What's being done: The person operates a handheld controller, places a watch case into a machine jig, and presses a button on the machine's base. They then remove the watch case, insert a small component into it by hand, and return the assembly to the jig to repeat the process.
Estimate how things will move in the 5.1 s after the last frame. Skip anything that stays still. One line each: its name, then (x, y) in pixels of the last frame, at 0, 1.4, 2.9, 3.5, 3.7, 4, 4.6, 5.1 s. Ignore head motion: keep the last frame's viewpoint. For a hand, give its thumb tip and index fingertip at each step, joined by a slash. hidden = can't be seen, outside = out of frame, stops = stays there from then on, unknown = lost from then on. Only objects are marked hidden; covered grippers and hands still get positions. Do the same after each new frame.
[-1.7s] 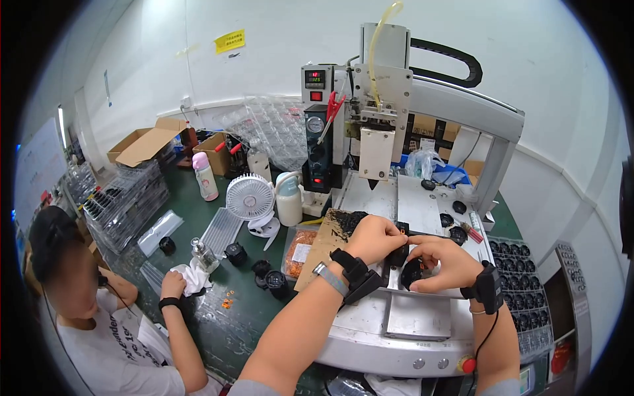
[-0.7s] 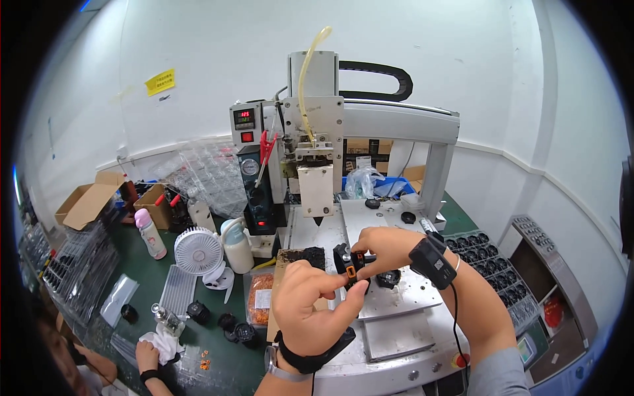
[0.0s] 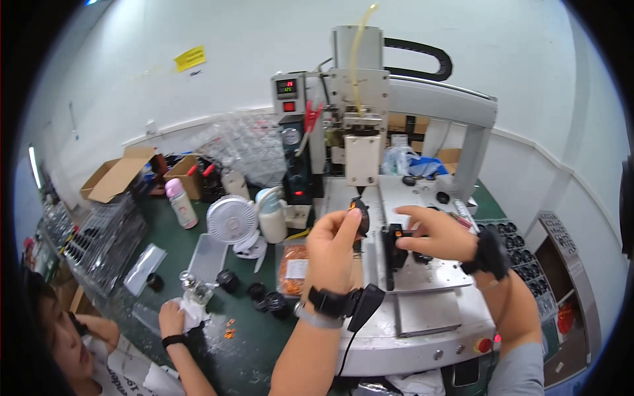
black watch case with orange button: (360, 216) (344, 207) stops
left hand: (355, 214)/(355, 217) (352, 205)/(344, 205) stops
right hand: (404, 249)/(402, 219) (410, 374)/(432, 360) stops

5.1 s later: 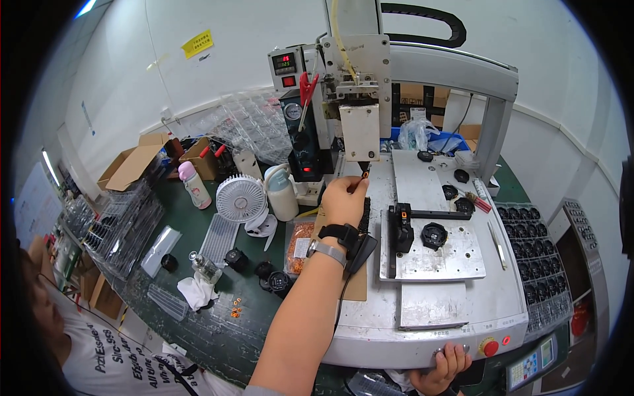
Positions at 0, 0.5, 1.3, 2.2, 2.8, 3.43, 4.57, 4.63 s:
black watch case with orange button: (359, 182) (359, 182) (358, 181) (358, 182) (356, 183) (336, 388) hidden hidden
left hand: (365, 182)/(357, 180) (367, 180)/(359, 180) (366, 180)/(359, 180) (365, 182)/(359, 183) (353, 186)/(347, 188) (341, 377)/(322, 379) (274, 324)/(260, 315) (323, 314)/(309, 295)
right hand: (413, 367)/(438, 354) (414, 367)/(438, 353) (414, 367)/(438, 352) (415, 366)/(439, 352) (413, 363)/(432, 350) (417, 359)/(430, 343) (512, 359)/(530, 347) (506, 360)/(524, 348)

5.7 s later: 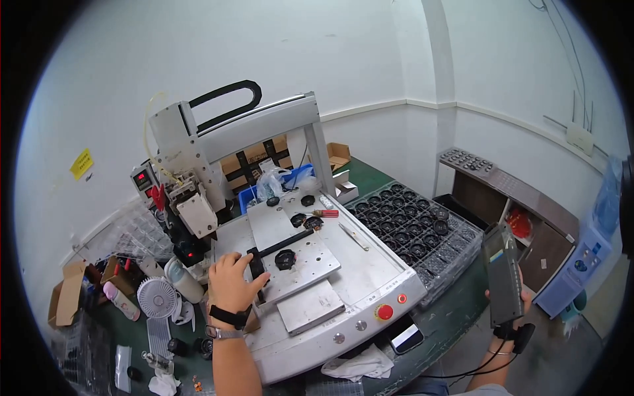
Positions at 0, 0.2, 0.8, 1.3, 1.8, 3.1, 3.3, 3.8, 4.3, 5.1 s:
gray handheld controller: (502, 275) (494, 262) (410, 231) (377, 233) (386, 240) (381, 255) (381, 255) (352, 263) (317, 271) (318, 273)
cardboard sheet with black glue stains: (238, 309) (238, 309) (238, 309) (234, 305) (224, 298) (216, 287) (217, 289) (235, 299) stops
left hand: (264, 280)/(249, 259) (263, 281)/(248, 260) (264, 274)/(255, 259) (248, 288)/(221, 281) (230, 277)/(200, 267) (215, 267)/(197, 266) (219, 271)/(200, 270) (265, 279)/(251, 258) (329, 329)/(303, 269) (324, 316)/(317, 280)
right hand: (524, 291)/(514, 262) (515, 277)/(499, 247) (425, 258)/(393, 222) (443, 285)/(410, 241) (432, 293)/(401, 249) (404, 297)/(375, 243) (403, 299)/(377, 242) (371, 309)/(376, 236) (321, 328)/(353, 250) (349, 293)/(339, 263)

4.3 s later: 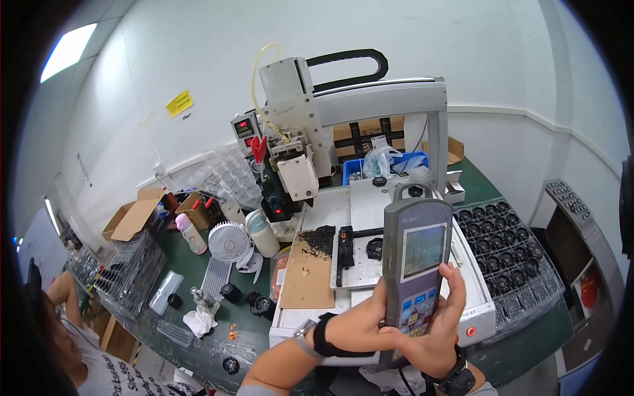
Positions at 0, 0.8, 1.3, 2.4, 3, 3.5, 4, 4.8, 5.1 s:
gray handheld controller: (415, 277) (414, 281) (416, 280) (467, 267) (463, 268) (474, 267) (469, 266) (444, 273) (427, 282)
left hand: (398, 339)/(397, 265) (398, 323)/(406, 281) (399, 315)/(409, 286) (411, 322)/(420, 289) (408, 325)/(417, 289) (399, 334)/(423, 295) (400, 330)/(415, 278) (402, 327)/(424, 297) (405, 325)/(420, 301)
right hand: (389, 333)/(456, 266) (434, 309)/(436, 272) (404, 331)/(430, 270) (443, 354)/(438, 357) (440, 353)/(434, 355) (441, 373)/(446, 362) (447, 369)/(447, 358) (421, 345)/(426, 303) (427, 323)/(446, 281)

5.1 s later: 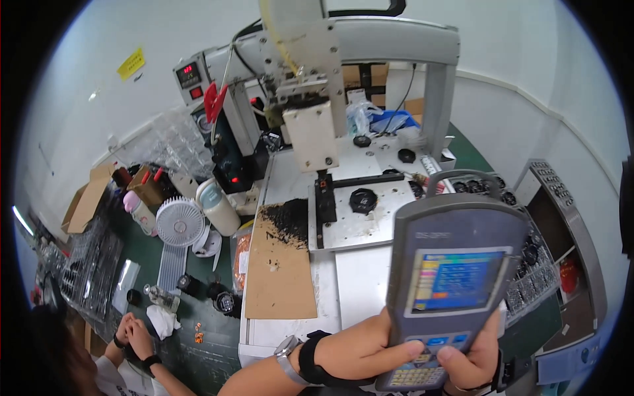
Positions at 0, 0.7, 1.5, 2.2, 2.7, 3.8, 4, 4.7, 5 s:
gray handheld controller: (448, 292) (498, 297) (529, 319) hidden hidden hidden hidden (534, 348) (534, 348)
cardboard sheet with black glue stains: (281, 260) (281, 260) (281, 260) (281, 260) (276, 267) (290, 263) (292, 261) (265, 254) (272, 251)
left hand: (422, 354)/(435, 312) (409, 363)/(439, 315) (406, 375)/(433, 353) (326, 239)/(308, 229) (341, 239)/(319, 238) (306, 234)/(281, 222) (321, 248)/(280, 220) (291, 231)/(245, 210) (293, 228)/(251, 208)
right hand: (450, 351)/(469, 289) (511, 347)/(548, 293) (534, 331)/(545, 328) (391, 366)/(399, 346) (397, 366)/(402, 348) (397, 365)/(410, 345) (397, 365)/(410, 346) (392, 367)/(406, 349) (392, 368)/(405, 351)

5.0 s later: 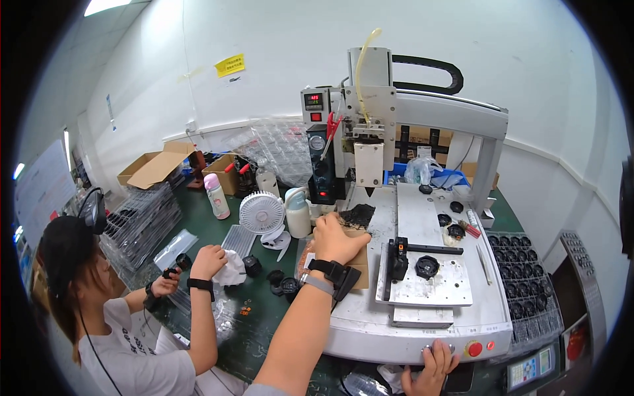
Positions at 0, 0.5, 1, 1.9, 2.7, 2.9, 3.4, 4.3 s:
cardboard sheet with black glue stains: (349, 247) (358, 237) (356, 232) (356, 230) (352, 239) (352, 240) (351, 237) (343, 251)
left hand: (365, 237)/(334, 215) (373, 235)/(348, 212) (371, 230)/(342, 206) (373, 229)/(344, 205) (363, 226)/(336, 216) (363, 225)/(336, 216) (361, 222)/(336, 215) (355, 241)/(336, 225)

